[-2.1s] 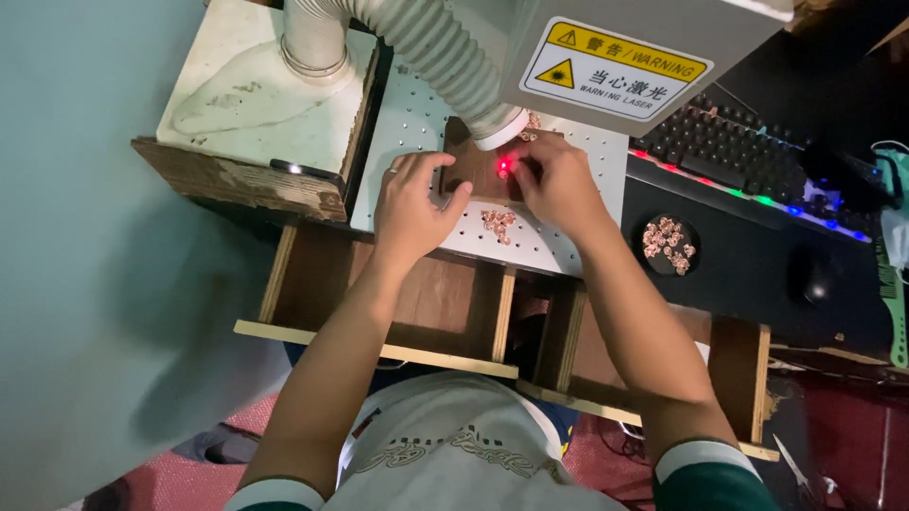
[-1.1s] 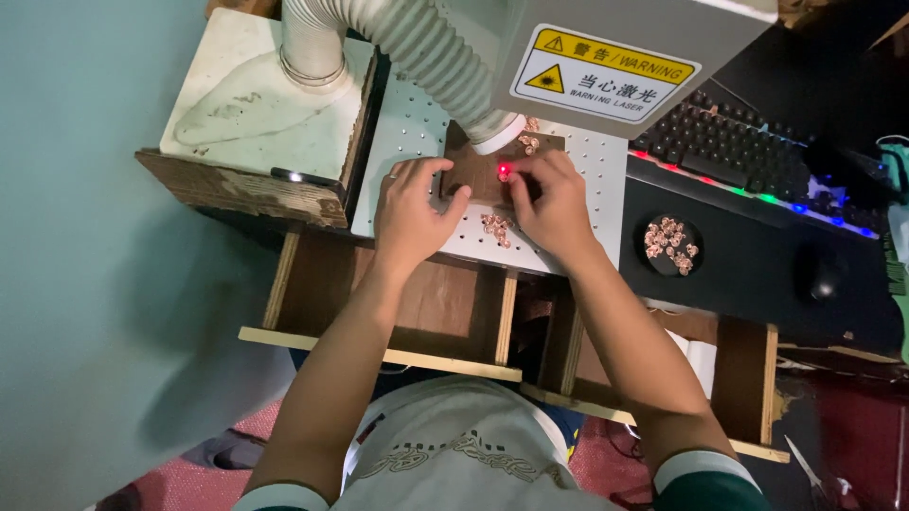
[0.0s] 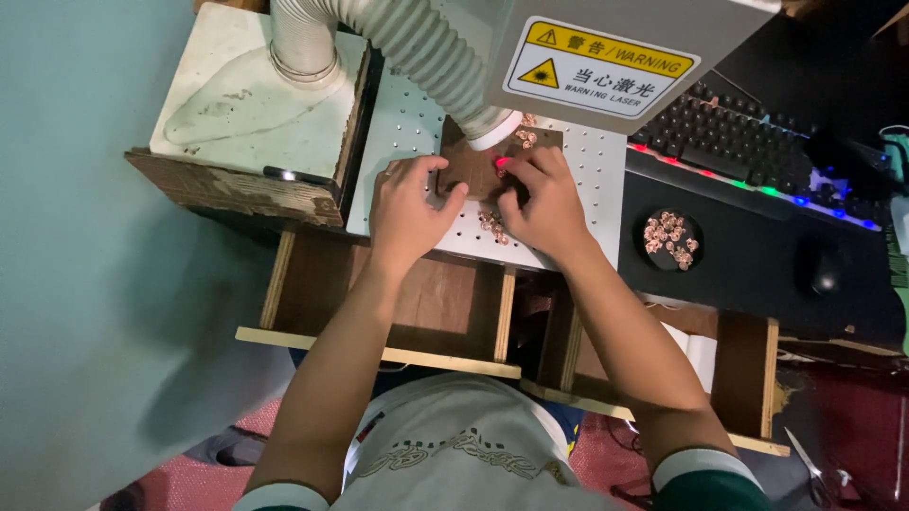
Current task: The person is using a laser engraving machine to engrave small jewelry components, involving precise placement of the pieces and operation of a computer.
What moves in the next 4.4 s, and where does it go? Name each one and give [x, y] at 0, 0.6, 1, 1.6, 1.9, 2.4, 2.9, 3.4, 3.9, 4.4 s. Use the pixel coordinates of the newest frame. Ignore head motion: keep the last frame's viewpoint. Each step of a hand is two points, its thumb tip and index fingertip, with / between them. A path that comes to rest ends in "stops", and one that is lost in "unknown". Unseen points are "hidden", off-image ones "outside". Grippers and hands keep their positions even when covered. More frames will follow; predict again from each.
right hand: [509, 188]/[503, 171] [531, 190]/[541, 146] [529, 217]/[553, 158] [531, 214]/[551, 157] [530, 213]/[552, 157] [530, 214]/[552, 157] [529, 215]/[551, 156] [530, 218]/[552, 156] [528, 219]/[556, 156] [574, 174]/[580, 148]

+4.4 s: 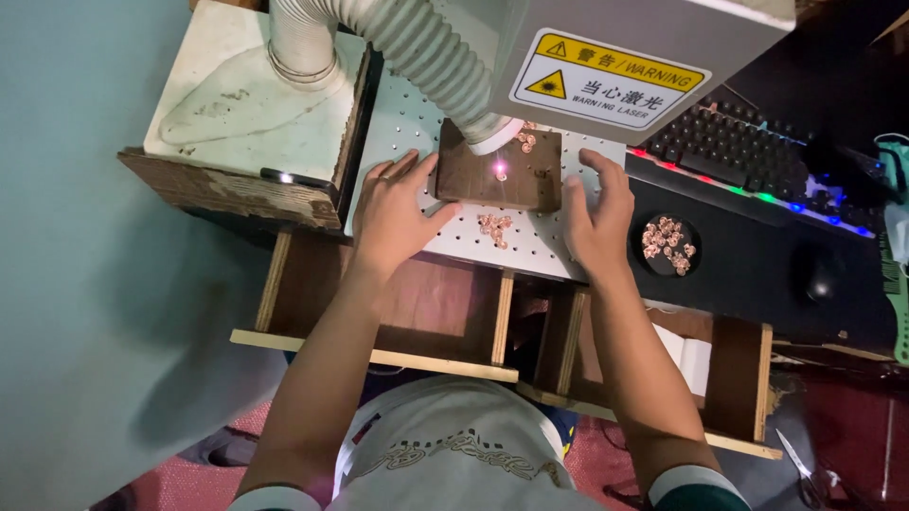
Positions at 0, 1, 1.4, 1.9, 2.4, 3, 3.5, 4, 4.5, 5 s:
small rose-gold jewelry piece: [501, 175] [500, 169] [507, 179] [541, 300] [556, 327] [554, 328] [557, 229] [526, 144] stops
left hand: [457, 205]/[434, 153] [480, 198]/[479, 198] [510, 190]/[508, 174] [539, 307]/[538, 227] [544, 329]/[542, 256] [541, 333]/[535, 257] [496, 246]/[482, 213] [458, 184]/[443, 168] [467, 193]/[449, 170] [466, 192]/[450, 172]
right hand: [575, 178]/[581, 152] [508, 172]/[512, 164] [513, 178]/[508, 185] [539, 304]/[538, 296] [564, 324]/[549, 320] [560, 325]/[544, 318] [560, 227]/[554, 230] [539, 145]/[525, 139] [523, 213]/[518, 208] [506, 248]/[506, 239]

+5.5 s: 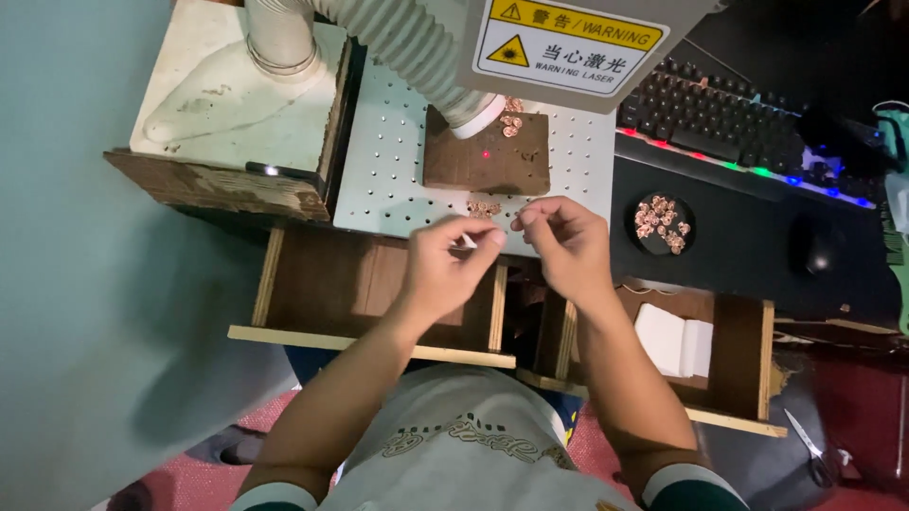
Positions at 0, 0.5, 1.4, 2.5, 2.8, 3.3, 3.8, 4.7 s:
small rose-gold jewelry piece: [516, 223] [511, 237] [491, 175] [487, 160] stops
left hand: [506, 237]/[502, 232] [504, 239]/[507, 233] [443, 163]/[433, 161] stops
right hand: [526, 213]/[521, 218] [518, 241]/[515, 229] [497, 164]/[491, 164] [498, 156]/[495, 152] [507, 147]/[500, 142] [488, 158]/[492, 156] [494, 156]/[491, 154] [498, 169]/[490, 163]

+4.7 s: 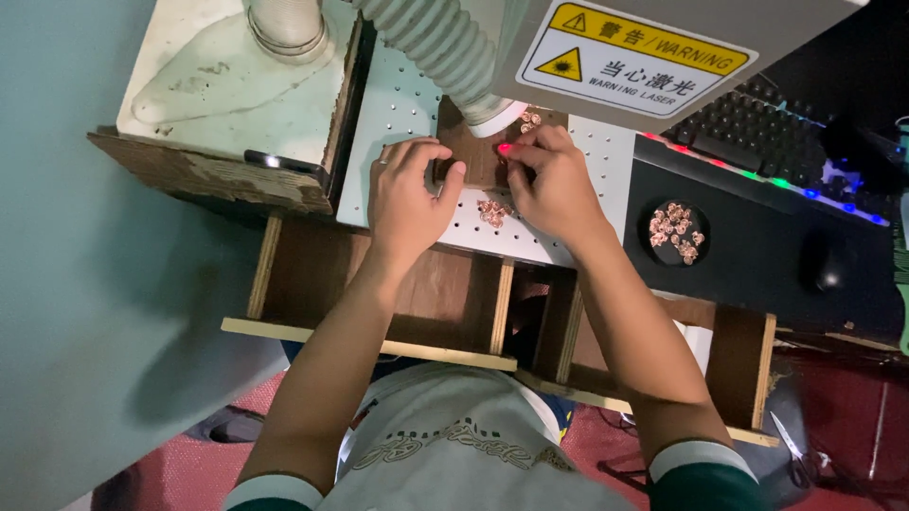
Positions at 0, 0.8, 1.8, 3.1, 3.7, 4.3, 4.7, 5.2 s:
left hand: [459, 163]/[447, 158] [460, 163]/[448, 157] [458, 192]/[434, 143] stops
right hand: [515, 166]/[507, 159] [527, 167]/[508, 155] [546, 202]/[560, 159] [542, 200]/[560, 162] [544, 205]/[563, 159] [552, 210]/[568, 159] [561, 199]/[580, 152] [506, 166]/[506, 156]

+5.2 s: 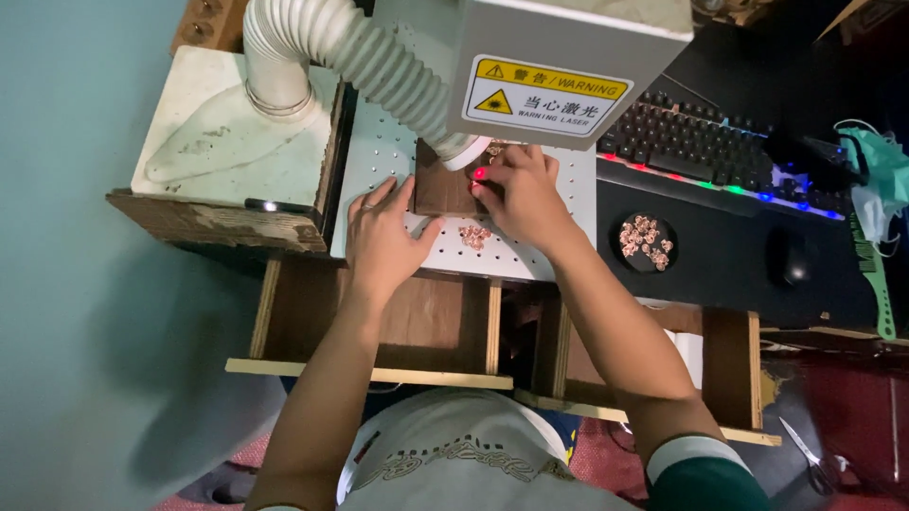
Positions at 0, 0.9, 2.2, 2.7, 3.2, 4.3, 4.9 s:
small rose-gold jewelry piece: hidden [479, 232] [502, 227] [498, 258] [489, 236] [474, 183] [476, 183]
left hand: [439, 221]/[409, 179] [438, 215]/[409, 178] [422, 210]/[415, 206] [497, 263]/[497, 252] [484, 245]/[488, 234] [439, 202]/[415, 177] [438, 201]/[415, 176]
right hand: [481, 194]/[480, 185] [488, 237]/[483, 225] [506, 223]/[499, 217] [505, 255]/[498, 249] [498, 233]/[492, 232] [479, 182]/[473, 176] [486, 186]/[478, 181]

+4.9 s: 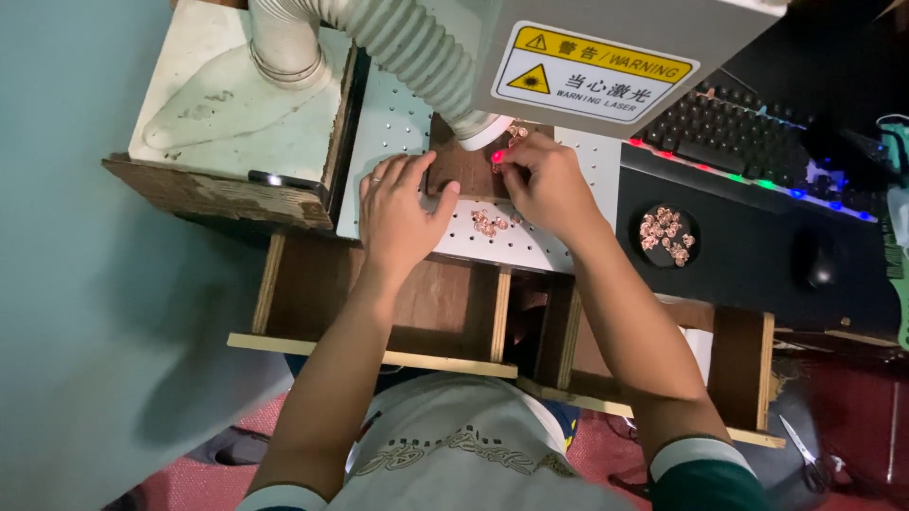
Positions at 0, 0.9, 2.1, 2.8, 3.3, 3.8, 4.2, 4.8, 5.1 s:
left hand: [455, 184]/[431, 155] [462, 199]/[426, 147] [461, 206]/[428, 151] stops
right hand: [505, 170]/[498, 164] [542, 177]/[545, 136] [527, 212]/[544, 168] [524, 212]/[544, 168] [524, 213]/[547, 167] [528, 215]/[548, 167] [537, 207]/[564, 158] [492, 179]/[499, 172] [501, 167]/[504, 165]

